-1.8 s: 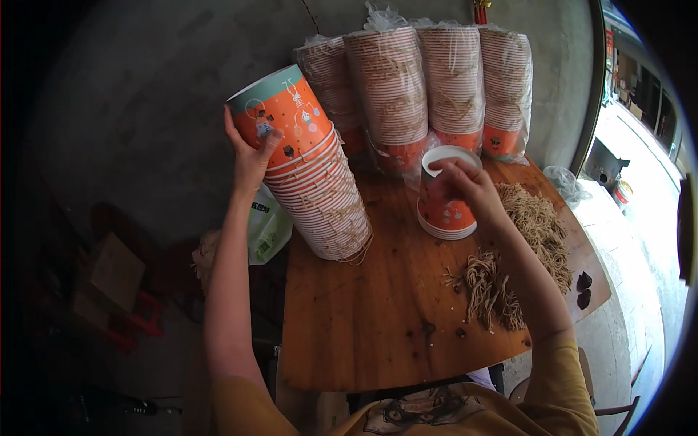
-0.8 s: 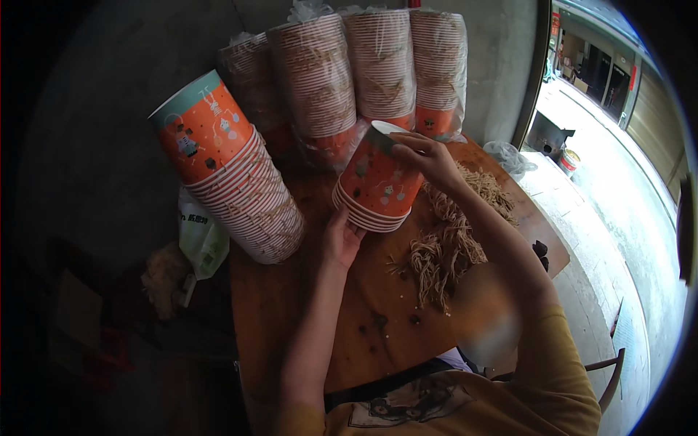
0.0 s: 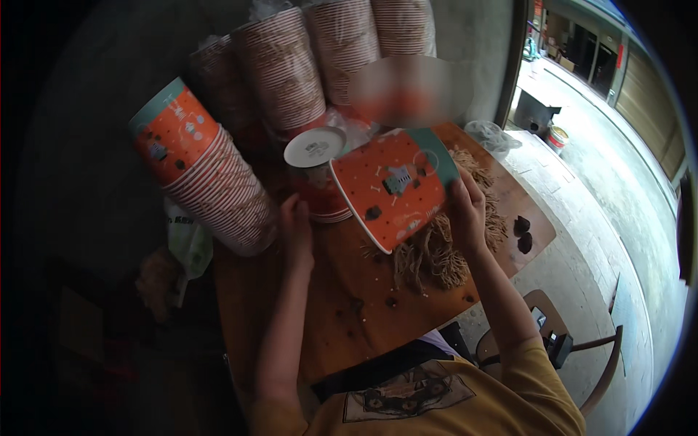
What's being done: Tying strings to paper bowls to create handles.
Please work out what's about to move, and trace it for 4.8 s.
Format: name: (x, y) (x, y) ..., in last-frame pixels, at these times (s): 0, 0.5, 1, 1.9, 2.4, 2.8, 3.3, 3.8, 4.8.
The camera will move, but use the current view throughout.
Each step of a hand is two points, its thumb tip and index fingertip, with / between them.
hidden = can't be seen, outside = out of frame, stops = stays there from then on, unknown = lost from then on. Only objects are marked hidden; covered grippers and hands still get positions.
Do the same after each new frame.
orange paper bowl: (395, 187) (359, 232) (350, 230) (348, 232) (349, 238) (344, 225) (312, 233) (325, 226) (329, 222)
piece of twine: hidden hidden hidden hidden hidden hidden hidden (451, 255) (400, 291)
left hand: (301, 205)/(302, 196) (319, 240)/(321, 220) (331, 261)/(328, 232) (325, 258)/(336, 257) (316, 249)/(330, 244) (316, 250)/(326, 246) (287, 231)/(282, 238) (348, 231)/(334, 235) (336, 258)/(360, 264)
right hand: (455, 182)/(441, 161) (409, 246)/(401, 220) (407, 237)/(400, 222) (400, 232)/(391, 222) (365, 266)/(364, 240) (336, 252)/(344, 242) (464, 212)/(462, 206) (455, 261)/(454, 254) (356, 259)/(359, 254)

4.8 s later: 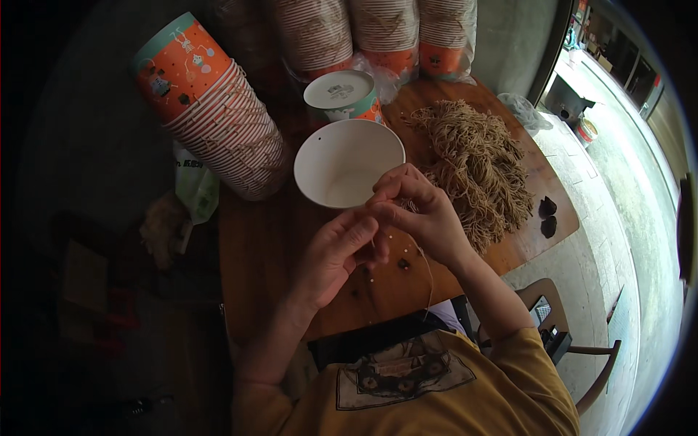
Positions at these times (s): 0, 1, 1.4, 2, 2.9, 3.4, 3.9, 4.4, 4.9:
piece of twine: (420, 256) (443, 288) (391, 202) (374, 196) (392, 198) (393, 174) (395, 162) (407, 165) (407, 159)
left hand: (354, 208)/(380, 219) (390, 256)/(378, 252) (367, 203)/(371, 187) (363, 203)/(370, 180) (377, 184)/(374, 184) (383, 152)/(388, 160) (399, 166)/(406, 170) (400, 160)/(403, 169) (399, 161)/(405, 161)
right hand: (376, 212)/(380, 207) (400, 247)/(399, 252) (393, 207)/(400, 206) (381, 199)/(391, 195) (395, 194)/(398, 195) (408, 160)/(404, 157) (387, 147)/(385, 144) (417, 159)/(419, 150) (405, 175)/(410, 178)

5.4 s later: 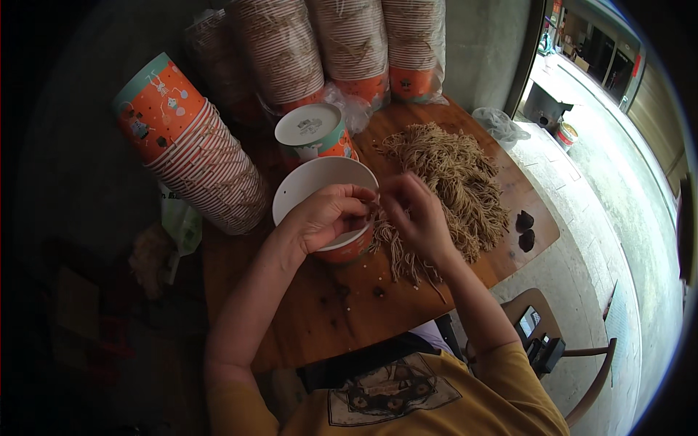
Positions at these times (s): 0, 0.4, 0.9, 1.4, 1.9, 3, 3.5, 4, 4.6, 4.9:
piece of twine: (374, 201) (365, 200) (368, 205) (371, 215) (364, 216) (361, 212) (360, 213) (359, 213) (369, 211) (373, 212)
left hand: (365, 208)/(373, 198) (362, 208)/(364, 190) (363, 208)/(363, 193) (359, 211)/(364, 199) (358, 217)/(365, 202) (359, 220)/(360, 210) (358, 220)/(357, 214) (355, 218)/(353, 213) (366, 215)/(362, 196) (368, 215)/(367, 191)
right hand: (384, 202)/(381, 194) (384, 201)/(376, 192) (383, 196)/(380, 195) (386, 203)/(381, 209) (373, 218)/(375, 209) (368, 214)/(372, 210) (368, 216)/(372, 211) (366, 217)/(370, 211) (375, 215)/(381, 210) (380, 212)/(381, 213)

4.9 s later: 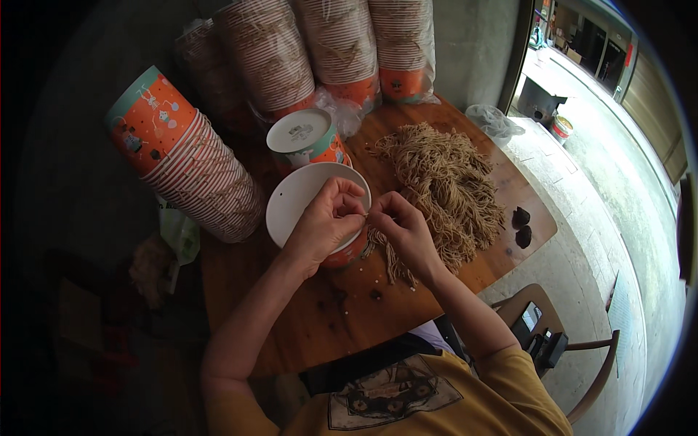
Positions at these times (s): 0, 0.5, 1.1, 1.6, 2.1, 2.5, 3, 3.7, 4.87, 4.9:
orange paper bowl: (318, 214) (319, 215) (318, 216) (318, 216) (317, 216) (319, 216) (324, 212) (320, 210) (296, 218) (295, 220)
piece of twine: (366, 217) (370, 218) (371, 211) (370, 216) (373, 221) (373, 218) (377, 220) (369, 222) (319, 201) (323, 198)
left hand: (361, 220)/(359, 196) (366, 218)/(357, 195) (364, 218)/(356, 197) (365, 217)/(356, 197) (364, 221)/(357, 195) (364, 220)/(359, 195) (361, 215)/(359, 200) (352, 242)/(342, 230) (248, 223)/(249, 228) (248, 221)/(249, 226)
right hand: (373, 217)/(374, 217) (381, 225)/(379, 216) (378, 215)/(377, 212) (377, 217)/(378, 213) (385, 209)/(378, 215) (386, 211)/(381, 211) (383, 226)/(385, 221) (379, 212)/(379, 214) (448, 164)/(425, 152) (457, 164)/(436, 152)

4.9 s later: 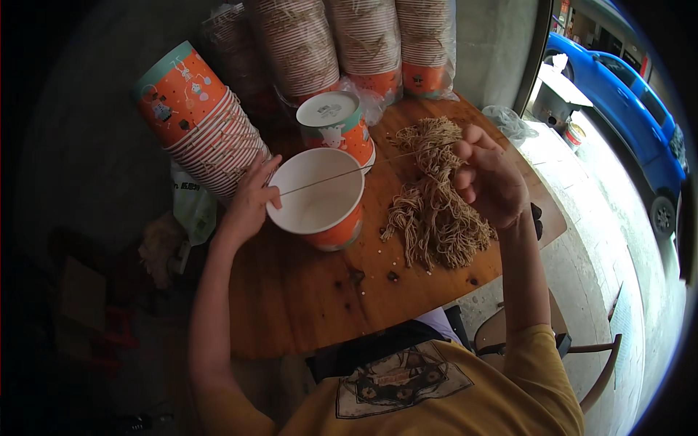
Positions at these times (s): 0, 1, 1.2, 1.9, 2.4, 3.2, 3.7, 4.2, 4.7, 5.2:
piece of twine: (354, 171) (313, 204) (314, 203) (313, 204) (336, 205) (338, 207) (331, 200) (358, 181) (322, 181) (315, 193)
left hand: (270, 198)/(270, 202) (365, 231)/(366, 228) (357, 222)/(359, 223) (348, 200)/(362, 207) (362, 231)/(358, 239) (358, 241)/(358, 247) (356, 253)/(354, 249) (342, 222)/(338, 206) (323, 216)/(331, 203) (315, 232)/(332, 202)
right hand: (479, 148)/(460, 135) (372, 251)/(375, 250) (374, 239)/(372, 240) (378, 231)/(377, 227) (377, 243)/(378, 237) (373, 247)/(374, 239) (369, 252)/(364, 250) (370, 209)/(371, 205) (359, 209)/(365, 210) (355, 212)/(356, 208)

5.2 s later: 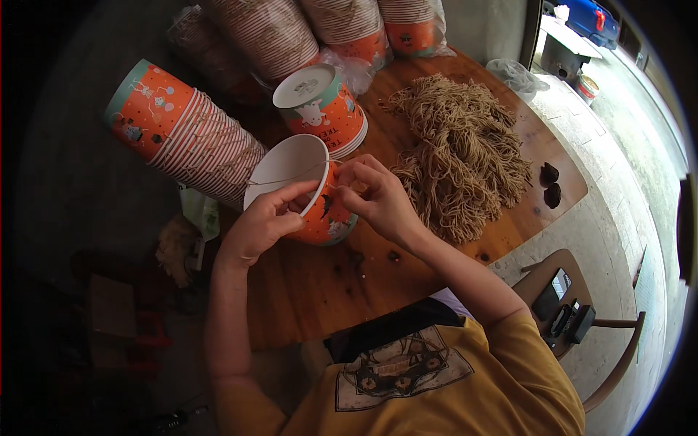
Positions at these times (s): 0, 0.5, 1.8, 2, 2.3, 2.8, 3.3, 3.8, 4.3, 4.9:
orange paper bowl: (302, 190) (304, 190) (299, 196) (305, 195) (309, 195) (308, 193) (307, 194) (308, 196) (308, 199) (305, 205)
piece of twine: (297, 179) (301, 180) (271, 193) (275, 194) (274, 195) (275, 198) (349, 177) (348, 180) (353, 187) (350, 202)
left hand: (301, 221)/(318, 184) (308, 224)/(327, 185) (329, 159)/(332, 160) (341, 158)/(344, 159) (345, 171)/(354, 171) (348, 167)/(354, 168) (346, 179)/(351, 168) (343, 184)/(346, 169) (344, 196)/(351, 181) (344, 212)/(349, 194)
right hand: (342, 193)/(344, 188) (343, 197)/(347, 192) (354, 184)/(355, 174) (335, 167)/(339, 158) (334, 157)/(335, 149) (365, 178)/(370, 170) (364, 181)/(362, 173) (367, 186)/(359, 176) (366, 181)/(368, 177) (357, 200)/(360, 197)

